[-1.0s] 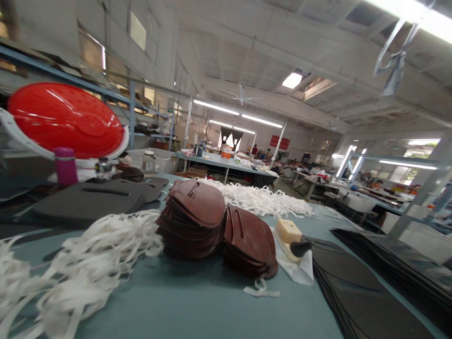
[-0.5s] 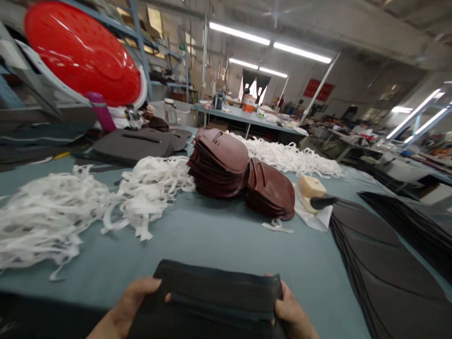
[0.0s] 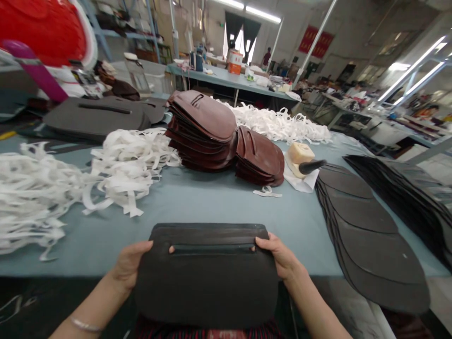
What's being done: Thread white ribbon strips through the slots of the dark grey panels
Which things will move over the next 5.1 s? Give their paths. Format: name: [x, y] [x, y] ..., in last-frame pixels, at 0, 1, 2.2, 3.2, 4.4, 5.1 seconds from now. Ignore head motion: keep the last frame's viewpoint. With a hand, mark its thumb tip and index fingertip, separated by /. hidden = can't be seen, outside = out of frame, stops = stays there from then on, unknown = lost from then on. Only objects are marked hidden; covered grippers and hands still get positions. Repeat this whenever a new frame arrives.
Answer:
dark grey slotted panel: [208, 275] [209, 274] [212, 267] [206, 268] [207, 268] [211, 269]
left hand: [156, 246]/[167, 245] [181, 243]/[185, 237] [173, 223]/[170, 214] [234, 240]/[241, 240] [232, 240]/[238, 239] [220, 257]/[227, 239]
right hand: [257, 241]/[252, 236] [256, 240]/[252, 236] [262, 226]/[266, 221] [248, 236]/[248, 236] [254, 236]/[254, 240] [250, 235]/[253, 239]

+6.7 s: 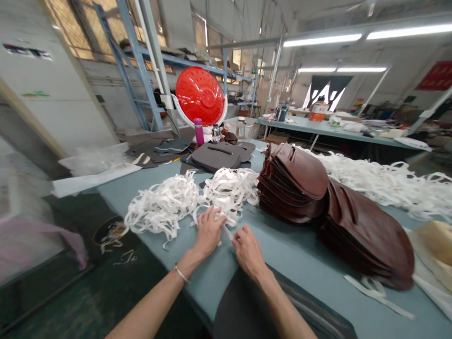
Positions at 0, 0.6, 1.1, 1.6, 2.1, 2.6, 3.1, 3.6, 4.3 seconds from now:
dark grey slotted panel: [272, 315] [272, 315] [272, 315] [272, 315] [272, 315] [272, 315] [272, 315] outside outside
white ribbon strip: [229, 232] [257, 276] [294, 335] [298, 303] [300, 303] [294, 298] [295, 295] [292, 300] [281, 290]
left hand: [221, 224]/[229, 219] [282, 277]/[286, 270] [259, 293]/[255, 297] [258, 263]/[257, 268] [258, 264]/[255, 268] [259, 264]/[253, 264] [278, 308]/[287, 290] [258, 281]/[262, 268] [255, 274]/[264, 260]
right hand: [237, 238]/[234, 240] [305, 316]/[300, 325] outside outside outside outside [309, 324]/[302, 305] [282, 277]/[279, 278] outside/[301, 316]

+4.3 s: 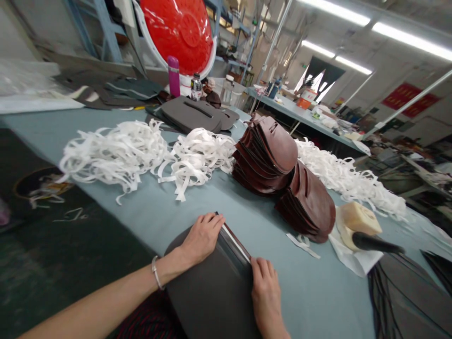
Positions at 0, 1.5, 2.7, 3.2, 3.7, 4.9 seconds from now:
dark grey slotted panel: [212, 287] [214, 281] [219, 297] [211, 276] [219, 306] [219, 306]
white ribbon strip: [237, 243] [250, 255] [247, 260] [238, 262] [248, 267] [248, 267]
left hand: [217, 231]/[227, 220] [217, 222]/[226, 219] [233, 265]/[242, 246] [229, 259]/[232, 241] [142, 200]/[150, 195] [143, 216]/[150, 200]
right hand: [260, 274]/[249, 260] [228, 223]/[224, 224] [252, 269]/[244, 255] unknown

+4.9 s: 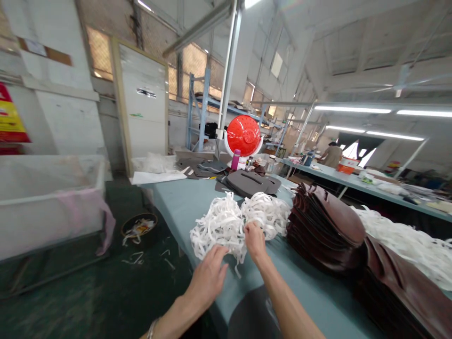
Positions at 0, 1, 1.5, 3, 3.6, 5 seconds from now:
white ribbon strip: [239, 247] outside outside outside outside outside
left hand: [226, 264]/[233, 250] outside outside [277, 338]/[280, 338] outside [274, 317]/[268, 282]
right hand: [247, 228]/[244, 230] outside outside outside outside outside

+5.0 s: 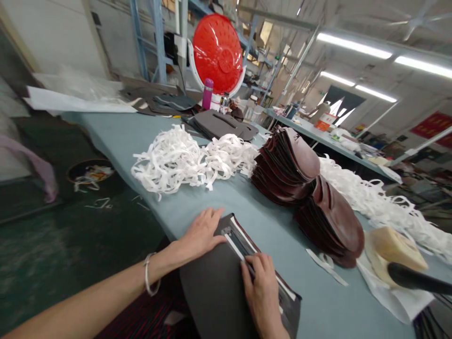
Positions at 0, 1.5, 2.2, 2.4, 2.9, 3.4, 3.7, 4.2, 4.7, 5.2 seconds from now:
dark grey slotted panel: [230, 287] [227, 277] [227, 283] [227, 281] [226, 280] [226, 281] [225, 280] [230, 278] [227, 276] [229, 285]
white ribbon strip: [240, 256] [239, 246] [240, 248] [245, 254] [253, 270] [244, 249] [250, 260] [260, 264] [253, 253] [254, 262]
left hand: [224, 236]/[224, 212] [224, 230]/[233, 226] [224, 231]/[233, 229] [225, 232]/[233, 230] [224, 232]/[233, 230] [224, 231]/[233, 230] [225, 232]/[233, 231] [238, 254]/[247, 252] [260, 300]/[269, 297] [234, 255]/[241, 239]
right hand: [247, 264]/[247, 267] [254, 271]/[245, 258] [252, 274]/[244, 261] [265, 302]/[257, 284] [237, 238]/[231, 235] [257, 285]/[248, 271] [267, 308]/[259, 297] [275, 311]/[275, 296] [272, 309]/[269, 301] [270, 309]/[265, 301]

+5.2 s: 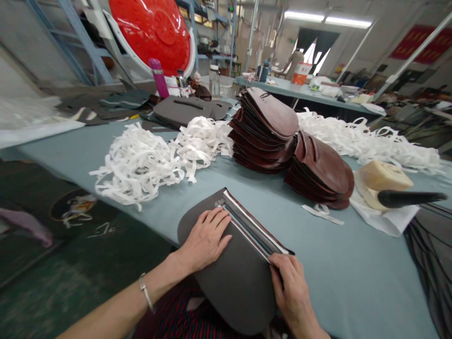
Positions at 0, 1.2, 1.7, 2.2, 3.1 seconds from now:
dark grey slotted panel: [232, 262] [237, 229] [232, 230] stops
white ribbon strip: [246, 235] [197, 243] stops
white ribbon strip: hidden hidden [175, 171] [252, 179] [243, 239]
left hand: [229, 234]/[233, 218] [205, 199]/[215, 195] [167, 181]/[168, 166] [169, 176]/[168, 162] [222, 231]/[219, 239]
right hand: [274, 268]/[268, 263] [230, 240]/[229, 232] [181, 169]/[179, 172] [255, 180]/[254, 182] [264, 243]/[259, 243]

